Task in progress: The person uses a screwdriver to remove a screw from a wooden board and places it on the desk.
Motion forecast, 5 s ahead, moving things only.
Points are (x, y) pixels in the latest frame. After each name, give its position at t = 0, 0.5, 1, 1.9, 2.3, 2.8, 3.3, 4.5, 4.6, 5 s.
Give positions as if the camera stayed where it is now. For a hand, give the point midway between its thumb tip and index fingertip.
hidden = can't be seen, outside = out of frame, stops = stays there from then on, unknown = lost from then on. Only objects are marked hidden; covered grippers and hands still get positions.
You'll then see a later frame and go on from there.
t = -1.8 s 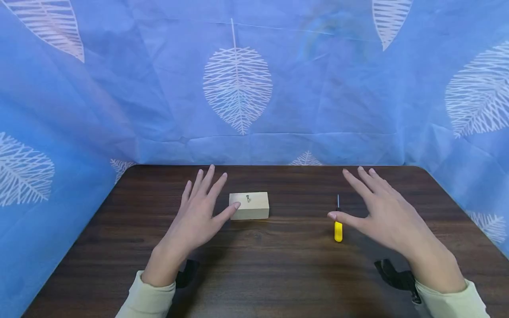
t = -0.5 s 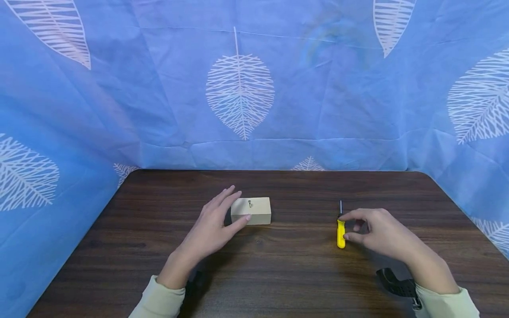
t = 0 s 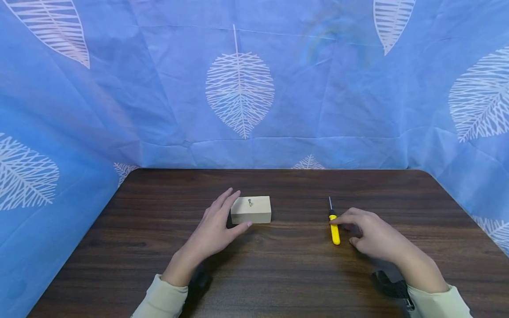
yellow-handled screwdriver: (334, 226) (339, 230) (341, 232) (344, 231) (331, 208) (313, 175) (284, 152) (257, 167) stops
left hand: (251, 207) (251, 210) (245, 209) stops
right hand: (345, 232) (341, 238) (340, 237) (348, 234) (336, 213) (316, 179) (288, 156) (262, 169) stops

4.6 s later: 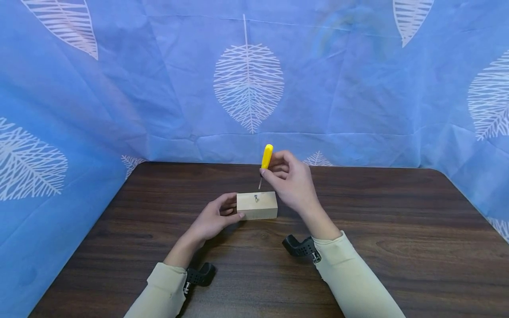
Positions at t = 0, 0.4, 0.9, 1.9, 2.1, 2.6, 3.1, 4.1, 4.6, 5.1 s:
yellow-handled screwdriver: (265, 163) (266, 163) (259, 168) (257, 175) stops
right hand: (270, 166) (270, 166) (263, 171) (255, 177) (253, 177) (258, 175) (256, 180) stops

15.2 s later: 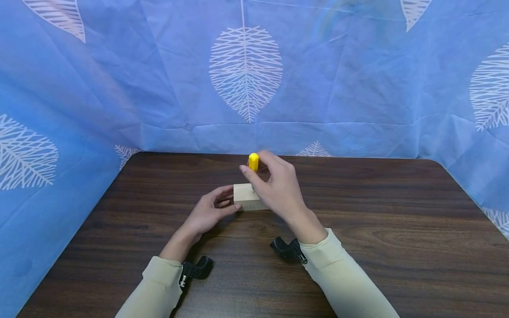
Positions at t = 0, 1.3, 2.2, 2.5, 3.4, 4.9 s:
right hand: (252, 167) (255, 165) (252, 166) (254, 162) (259, 161) (258, 156)

